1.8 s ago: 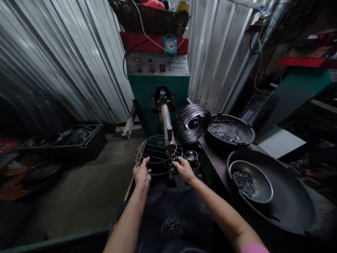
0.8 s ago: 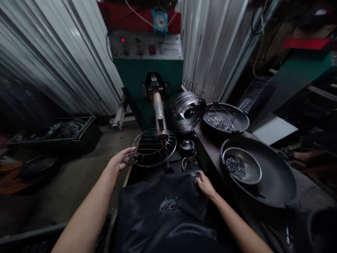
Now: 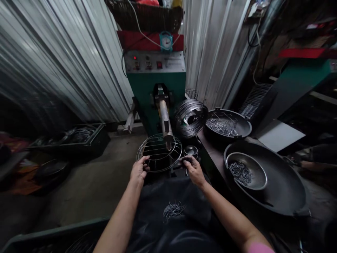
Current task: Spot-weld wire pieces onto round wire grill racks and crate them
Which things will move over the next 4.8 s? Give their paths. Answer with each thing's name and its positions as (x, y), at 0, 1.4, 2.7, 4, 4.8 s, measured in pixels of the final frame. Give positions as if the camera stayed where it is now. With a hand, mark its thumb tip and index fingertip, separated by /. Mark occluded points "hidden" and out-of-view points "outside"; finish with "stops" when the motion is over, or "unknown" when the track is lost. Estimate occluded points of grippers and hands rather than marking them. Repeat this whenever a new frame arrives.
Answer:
right hand: (184, 163)/(182, 162) (172, 156)/(171, 156) (199, 188)/(198, 185) (171, 157)/(170, 158) (172, 154)/(171, 155)

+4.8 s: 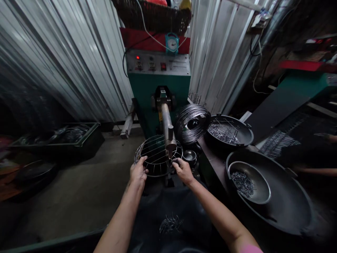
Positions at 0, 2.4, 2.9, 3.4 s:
round wire grill rack: (158, 155) (164, 175) (125, 185) (109, 204)
left hand: (147, 156)/(142, 160) (160, 191)/(160, 178) (147, 195)/(128, 188) (134, 201)/(113, 203)
right hand: (173, 163)/(171, 163) (198, 216)/(194, 211) (193, 219)/(187, 215) (168, 239)/(164, 217)

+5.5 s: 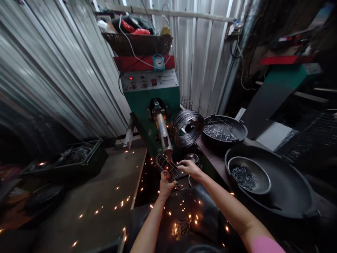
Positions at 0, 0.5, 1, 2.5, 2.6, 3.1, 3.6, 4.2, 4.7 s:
right hand: (177, 167)/(176, 167) (179, 168)/(178, 168) (178, 166)/(177, 167) (178, 170)/(179, 171) (177, 168)/(178, 170) (179, 171)/(179, 172) (177, 166)/(176, 166) (183, 175)/(184, 178) (180, 172)/(180, 173)

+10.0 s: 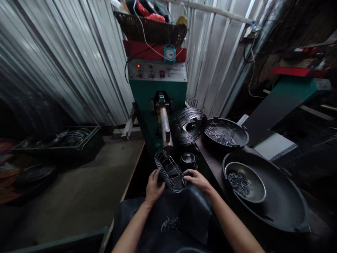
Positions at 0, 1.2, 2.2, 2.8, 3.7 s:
small flat metal plate: (177, 181) (177, 177) (177, 182) (176, 182) (173, 171)
left hand: (164, 180)/(161, 168) (164, 182)/(163, 172) (167, 178)/(165, 166) (167, 178)/(165, 167) (167, 173)/(162, 162)
right hand: (183, 176)/(182, 176) (180, 172)/(179, 170) (180, 178)/(179, 177) (180, 176)/(180, 178) (176, 166)/(176, 168)

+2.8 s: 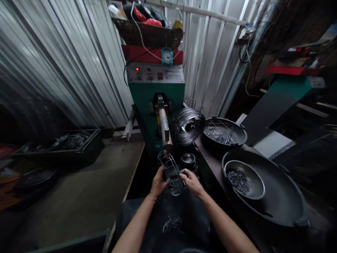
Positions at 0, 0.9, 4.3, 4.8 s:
small flat metal plate: (176, 181) (173, 170) hidden hidden
right hand: (180, 174)/(180, 177) (176, 165)/(176, 167) unknown

